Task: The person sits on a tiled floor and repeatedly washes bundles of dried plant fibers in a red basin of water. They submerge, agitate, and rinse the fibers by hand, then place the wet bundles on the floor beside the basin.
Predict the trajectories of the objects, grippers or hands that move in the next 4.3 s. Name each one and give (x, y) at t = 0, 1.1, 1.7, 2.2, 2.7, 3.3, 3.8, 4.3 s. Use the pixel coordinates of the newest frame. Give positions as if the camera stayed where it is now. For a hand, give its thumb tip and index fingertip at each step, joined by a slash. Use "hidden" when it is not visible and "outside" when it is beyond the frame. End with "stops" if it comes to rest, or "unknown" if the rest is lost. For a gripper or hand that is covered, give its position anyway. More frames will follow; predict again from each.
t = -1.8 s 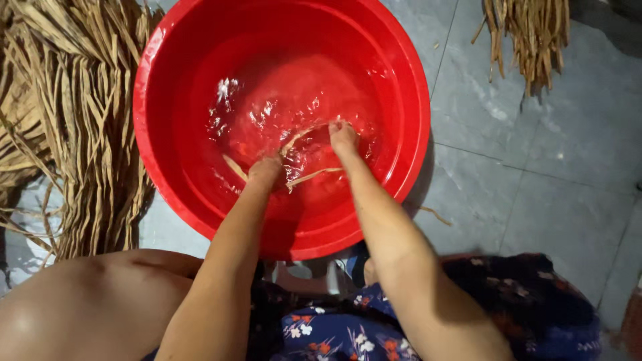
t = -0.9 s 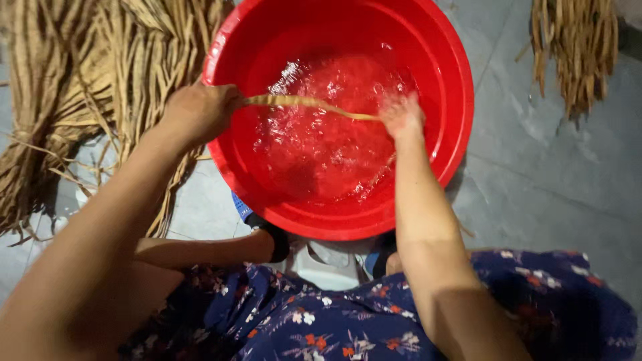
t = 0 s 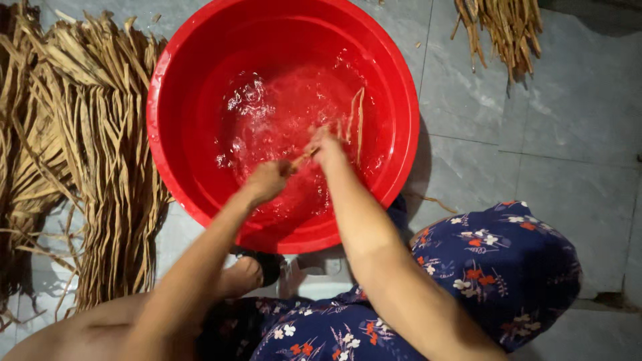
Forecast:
single dried fiber strand: (326, 135) (256, 135) (302, 108) (306, 127) (299, 88) (284, 93) (483, 75) (429, 160)
left hand: (287, 173)/(289, 170) (153, 147)/(165, 143) (278, 180)/(275, 181) (247, 151)/(246, 152) (272, 136)/(282, 133) (241, 44)/(240, 47) outside (362, 58)/(369, 35)
right hand: (319, 124)/(316, 123) (359, 112)/(349, 115) (263, 145)/(257, 143) (320, 112)/(311, 125) (270, 147)/(260, 149) (317, 114)/(321, 115) (566, 142)/(556, 144) (398, 220)/(391, 228)

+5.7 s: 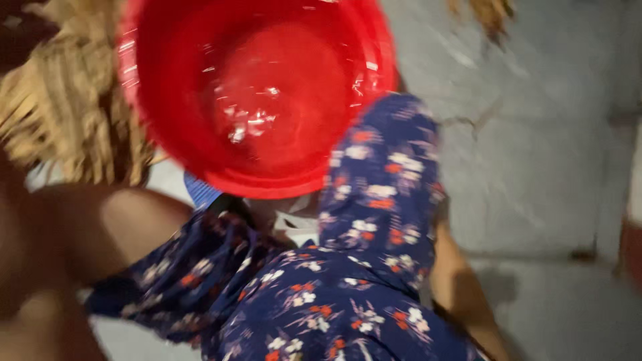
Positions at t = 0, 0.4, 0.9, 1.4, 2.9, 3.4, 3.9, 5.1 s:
bundle of dried plant fibers: hidden hidden (83, 144) (84, 149) outside (112, 85) (160, 70) (276, 44)
left hand: (104, 53)/(88, 28) (5, 108)/outside (131, 144)/(72, 134) (118, 148)/(93, 143) outside (210, 82)/(207, 74) outside (257, 130)/(252, 117)
right hand: (411, 169)/(411, 172) (513, 3)/outside (361, 54)/(352, 42) (357, 61)/(354, 50) (348, 64)/(342, 25) (288, 104)/(284, 76) (327, 72)/(322, 65) (290, 104)/(299, 103)

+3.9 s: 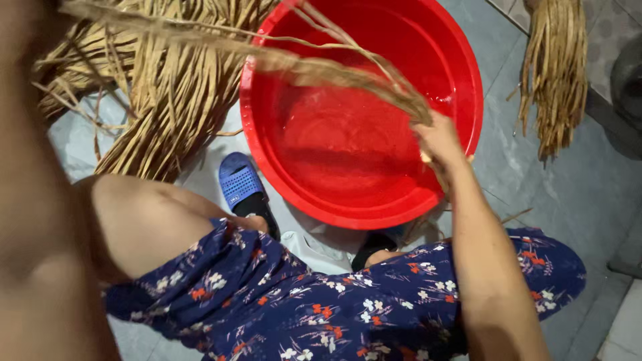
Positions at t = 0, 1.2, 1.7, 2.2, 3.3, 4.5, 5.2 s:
bundle of dried plant fibers: (281, 62) (377, 80) (382, 105) (362, 102) (348, 106) (334, 104) (352, 107)
left hand: (96, 26)/(92, 19) (325, 146)/(322, 131) (343, 134)/(336, 139) (354, 142)/(362, 151) (333, 135)/(328, 137) (329, 126)/(335, 140) (349, 140)/(353, 147)
right hand: (414, 126)/(411, 118) (363, 136)/(368, 137) (373, 129)/(385, 141) (361, 122)/(363, 131) (338, 138)/(335, 134) (318, 134)/(323, 138) (355, 128)/(356, 133)

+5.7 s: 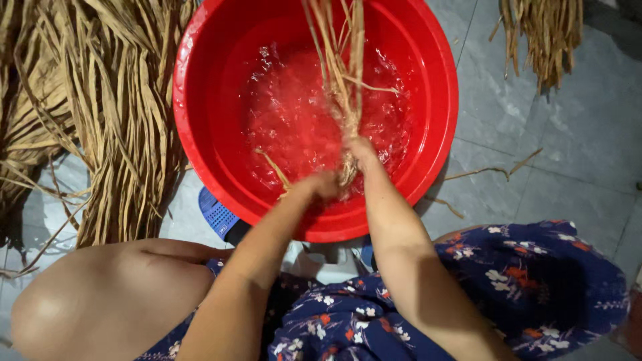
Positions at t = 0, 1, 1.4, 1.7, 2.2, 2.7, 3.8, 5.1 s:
bundle of dried plant fibers: (344, 95) (310, 97) (334, 106) (370, 142) (308, 119) (323, 143) (275, 156) (285, 174)
left hand: (346, 197)/(348, 188) (312, 116)/(325, 120) (330, 138)/(327, 144) (355, 195)/(349, 189) (290, 98)/(318, 116) (327, 116)/(342, 125) (300, 103)/(314, 97) (341, 139)/(344, 143)
right hand: (339, 134)/(339, 127) (310, 120)/(306, 119) (323, 116)/(333, 104) (365, 128)/(364, 125) (304, 116)/(306, 122) (326, 110)/(322, 119) (286, 115)/(290, 101) (319, 115)/(316, 109)

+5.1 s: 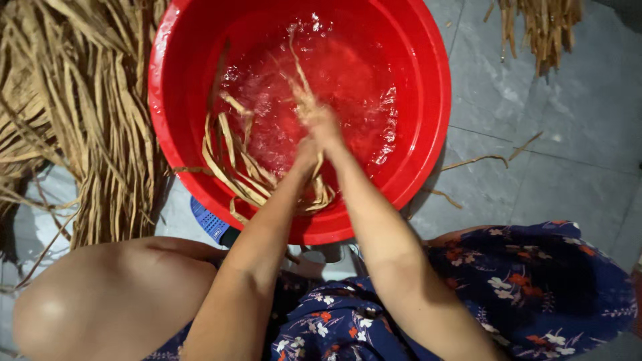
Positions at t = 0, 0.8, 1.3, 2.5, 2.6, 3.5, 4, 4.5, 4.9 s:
bundle of dried plant fibers: (276, 170) (303, 107) (296, 96) (316, 105) (312, 105) (314, 95) (300, 92) (298, 100) (300, 98)
left hand: (331, 131)/(335, 134) (321, 88)/(276, 36) (298, 107)/(314, 113) (309, 152)/(296, 133) (299, 156)/(296, 149) (279, 91)/(292, 87) (276, 106)/(278, 100) (292, 118)/(287, 116) (303, 126)/(307, 126)
right hand: (306, 108)/(302, 102) outside (281, 114)/(284, 107) (341, 107)/(341, 104) (325, 117)/(328, 110) (344, 92)/(338, 90) (330, 107)/(328, 98) (345, 111)/(341, 110) (322, 127)/(322, 126)

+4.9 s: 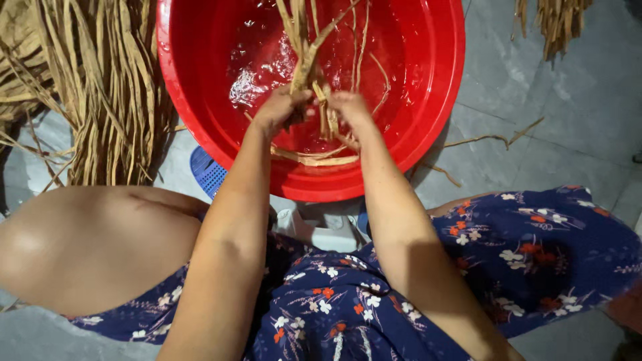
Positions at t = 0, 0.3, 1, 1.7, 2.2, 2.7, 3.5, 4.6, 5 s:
bundle of dried plant fibers: (306, 65) (300, 63) (311, 65) (309, 64) (290, 71) (308, 87) (301, 69) (299, 68) (286, 55)
left hand: (307, 94)/(311, 95) (306, 89)/(308, 95) (322, 84)/(320, 94) (314, 97)/(317, 103) (296, 99)/(295, 101) (296, 150)/(294, 147) (314, 98)/(314, 92) (308, 97)/(312, 100) (302, 66)/(309, 67)
right hand: (326, 98)/(326, 97) (324, 93)/(322, 89) (324, 78)/(320, 79) (350, 67)/(349, 58) (361, 56)/(356, 52) (373, 60)/(381, 54) (326, 99)/(325, 99) (329, 94)/(323, 95) (310, 115)/(306, 117)

